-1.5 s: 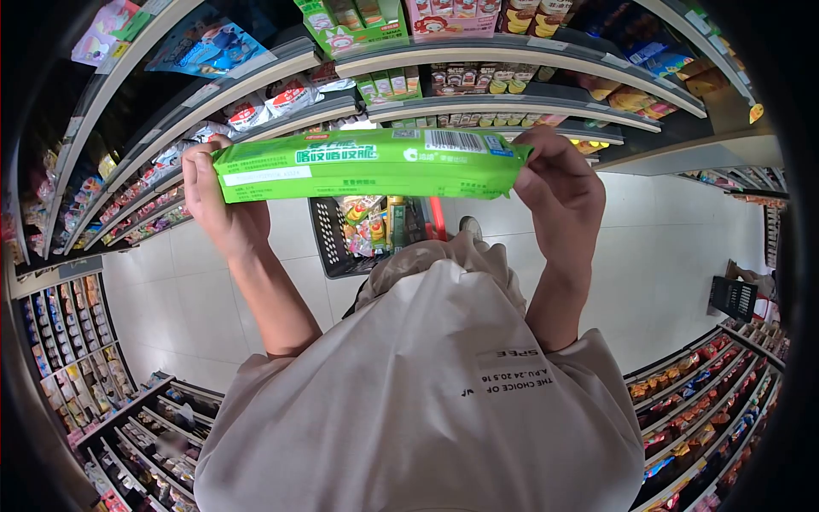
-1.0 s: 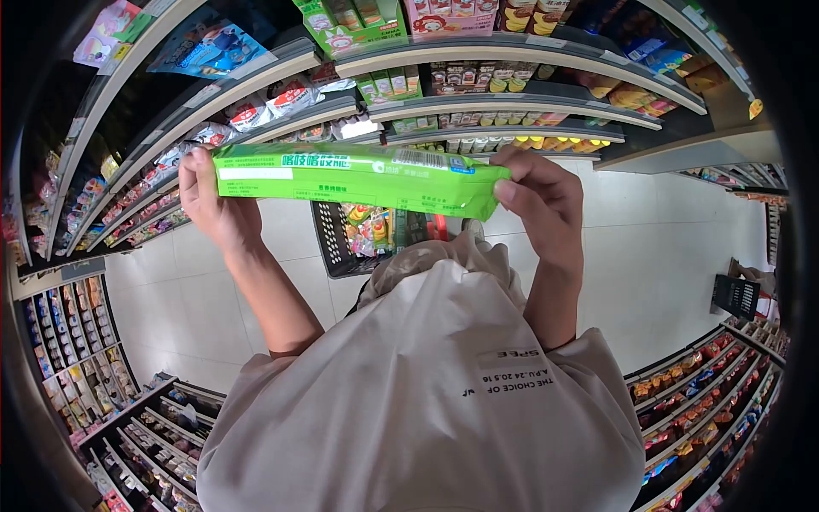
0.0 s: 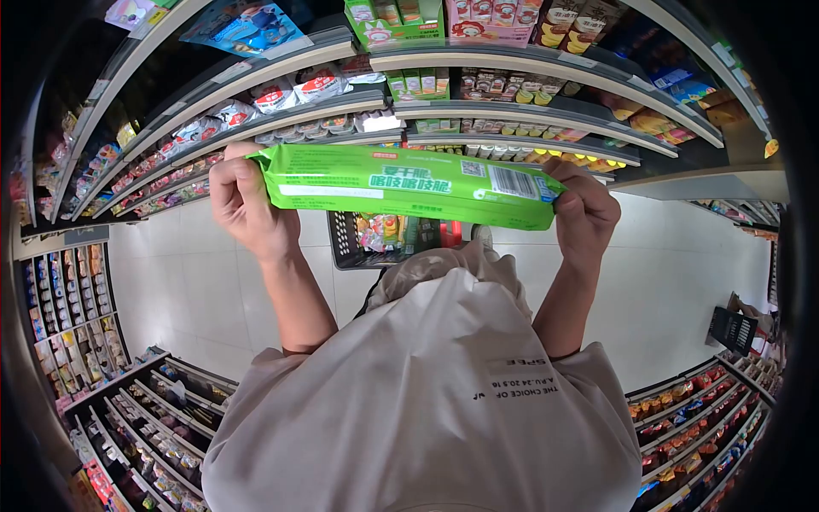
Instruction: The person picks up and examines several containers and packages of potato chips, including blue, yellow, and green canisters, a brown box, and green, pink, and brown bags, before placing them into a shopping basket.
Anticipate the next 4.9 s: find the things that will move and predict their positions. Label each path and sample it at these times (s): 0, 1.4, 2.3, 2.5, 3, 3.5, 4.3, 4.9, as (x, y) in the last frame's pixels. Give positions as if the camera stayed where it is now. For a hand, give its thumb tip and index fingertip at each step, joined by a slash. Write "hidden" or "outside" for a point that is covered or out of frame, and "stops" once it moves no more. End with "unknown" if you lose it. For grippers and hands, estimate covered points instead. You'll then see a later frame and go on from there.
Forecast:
green potato chip bag: (409, 183) (416, 148) (384, 117) (385, 122) (396, 156) (380, 167) (371, 136) (362, 122)
left hand: (242, 167)/(258, 171) (272, 162)/(276, 143) (287, 152)/(268, 129) (281, 154)/(262, 130) (291, 161)/(285, 147) (275, 157)/(254, 122) (260, 153)/(252, 122) (247, 149)/(270, 116)
right hand: (550, 198)/(546, 195) (578, 178)/(582, 161) (561, 150)/(567, 140) (565, 151)/(582, 133) (555, 167)/(562, 148) (552, 173)/(562, 162) (543, 151)/(537, 130) (542, 151)/(538, 126)

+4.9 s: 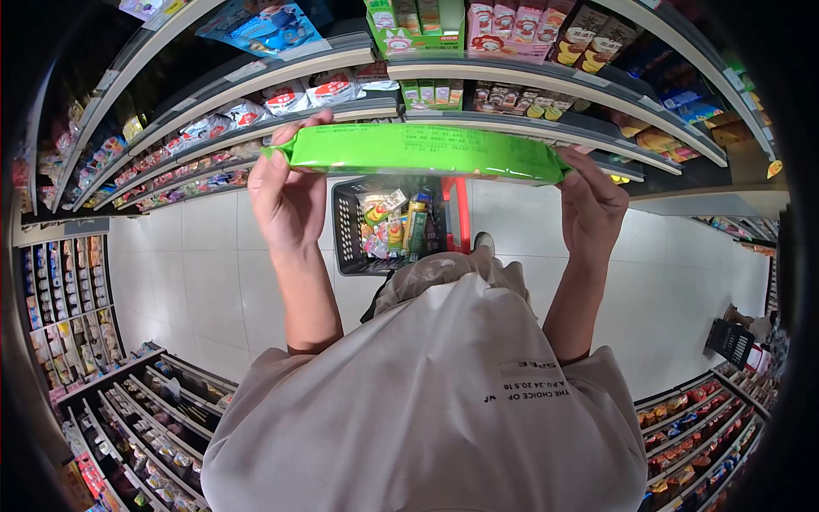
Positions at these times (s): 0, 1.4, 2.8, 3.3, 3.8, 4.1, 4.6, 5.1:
green potato chip bag: (420, 150) (411, 169) hidden hidden (378, 234) stops
pink potato chip bag: (552, 22) (552, 22) (565, 9) (566, 6) (577, 15) outside (599, 92) (417, 143)
left hand: (272, 156)/(297, 123) (263, 205)/(261, 201) (377, 236)/(382, 235) (397, 193)/(402, 192) (518, 84)/(522, 45) (515, 87)/(516, 43) (475, 91)/(493, 82) (309, 164)/(334, 166)
right hand: (564, 177)/(562, 153) (543, 208)/(541, 190) (553, 12)/outside (552, 17)/(571, 1) (561, 31)/(576, 19) (603, 16)/(618, 8) (674, 132)/(671, 129) (537, 122)/(528, 133)

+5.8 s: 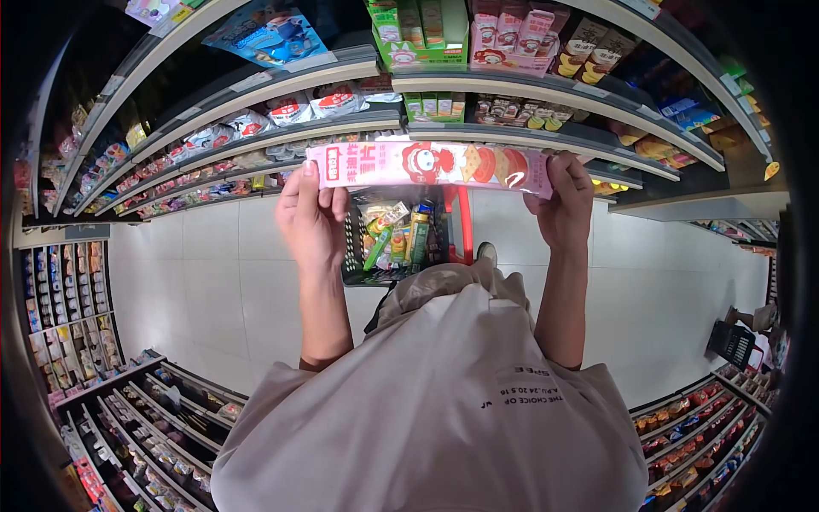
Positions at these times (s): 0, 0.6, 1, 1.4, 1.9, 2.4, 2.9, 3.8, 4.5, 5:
pink potato chip bag: (431, 164) (383, 194) (448, 225) (454, 231) (466, 187) (505, 195) (503, 183) (361, 169) (362, 170) (392, 206)
left hand: (305, 169)/(328, 174) (395, 186)/(378, 142) (461, 240)/(442, 157) (462, 244)/(439, 165) (453, 249)/(433, 176) (474, 290)/(483, 232) (473, 288)/(469, 216) (452, 229)/(361, 165) (434, 217)/(348, 173) (404, 231)/(399, 227)
right hand: (559, 160)/(553, 177) (446, 291)/(443, 280) (458, 123)/(436, 124) (465, 113)/(445, 122) (529, 87)/(483, 75) (543, 89)/(497, 77) (546, 81)/(504, 70) (435, 203)/(414, 158) (438, 193)/(410, 157) (443, 204)/(445, 194)

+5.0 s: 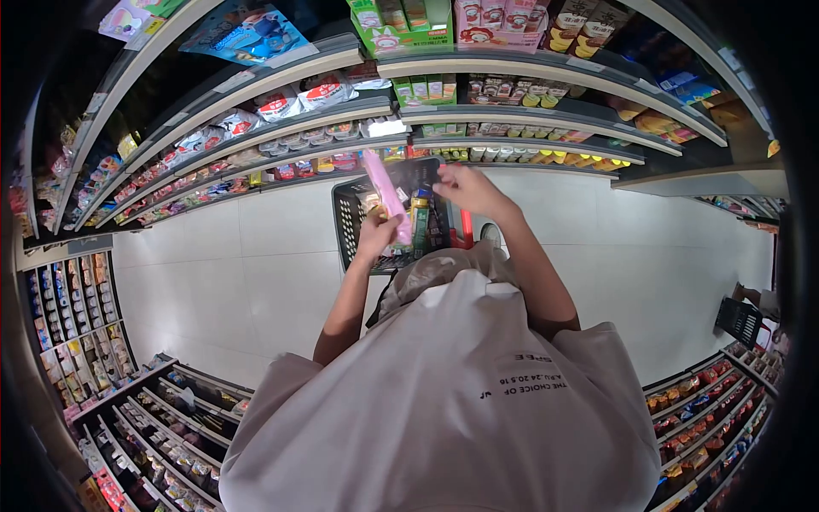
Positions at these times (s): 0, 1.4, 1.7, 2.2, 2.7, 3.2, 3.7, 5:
pink potato chip bag: (386, 195) (395, 222) stops
brown potato chip box: (568, 26) (568, 26) (571, 21) (582, 28) (592, 103) (531, 181) (528, 185) (528, 193)
left hand: (400, 219)/(396, 215) (415, 390)/(441, 386) (476, 343)/(484, 344) (457, 297)/(472, 277) (478, 218)/(477, 179) (494, 296)/(506, 219) (494, 300)/(506, 220) (478, 312)/(507, 220)
right hand: (437, 189)/(440, 179) (542, 85)/(543, 79) (585, 29)/(600, 7) (581, 29)/(613, 25) (636, 73)/(659, 67) (593, 89)/(579, 78) (586, 90)/(573, 79) (580, 104)/(575, 94)

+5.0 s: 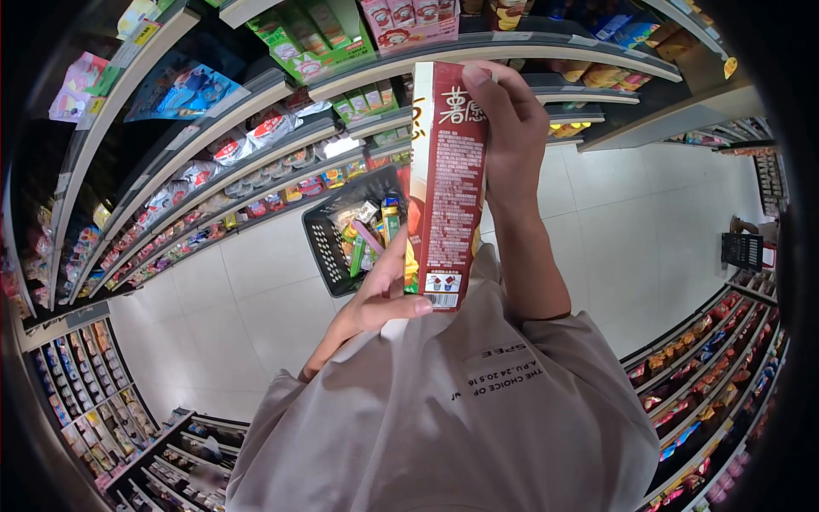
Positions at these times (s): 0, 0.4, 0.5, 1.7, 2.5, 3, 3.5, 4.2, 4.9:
brown potato chip box: (448, 183) (439, 182) (438, 182) (348, 240) (339, 226) stops
brown potato chip bag: hidden hidden hidden hidden hidden (457, 76) (458, 77) (463, 76) (405, 176)
left hand: (427, 311)/(442, 214) (423, 291)/(433, 216) (413, 286)/(431, 216) (358, 264)/(361, 263) (339, 250)/(347, 247) (333, 257)/(343, 253) (335, 251)/(346, 248) (340, 250)/(350, 247) (351, 210)/(390, 194)
right hand: (469, 77)/(466, 69) (455, 78)/(447, 76) (452, 78)/(445, 79) (427, 216)/(438, 210) (448, 83)/(470, 60) (452, 76)/(464, 63) (461, 77)/(459, 73) (471, 80)/(464, 72) (467, 78)/(464, 68)

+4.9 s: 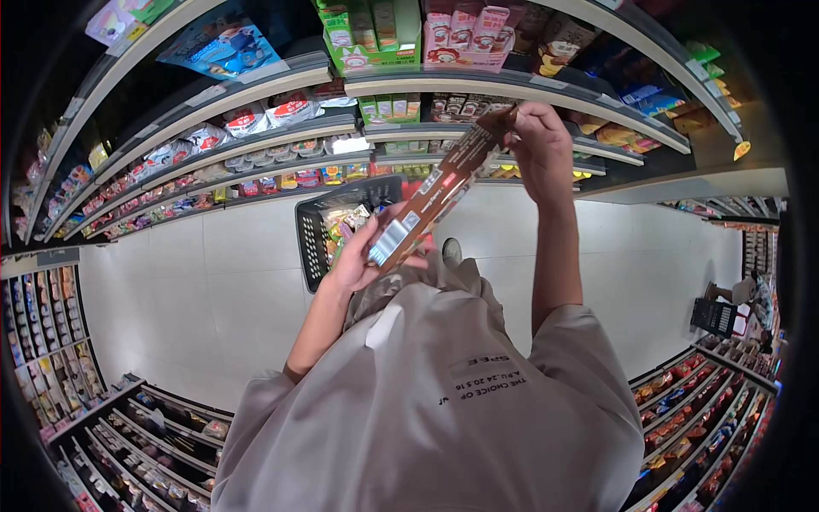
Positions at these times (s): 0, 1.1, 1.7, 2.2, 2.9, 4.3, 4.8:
brown potato chip bag: (439, 192) (451, 174) (456, 197) (475, 193) (440, 203) (341, 233) (329, 223)
left hand: (379, 213)/(416, 205) (428, 270)/(420, 239) (414, 273)/(393, 216) (418, 286)/(421, 227) (437, 292)/(446, 239) unknown
right hand: (520, 119)/(519, 109) (543, 107)/(444, 89) (563, 115)/(515, 105) (560, 103)/(517, 108) (465, 93)/(414, 110) (462, 193)/(441, 195) (464, 217)/(453, 186)

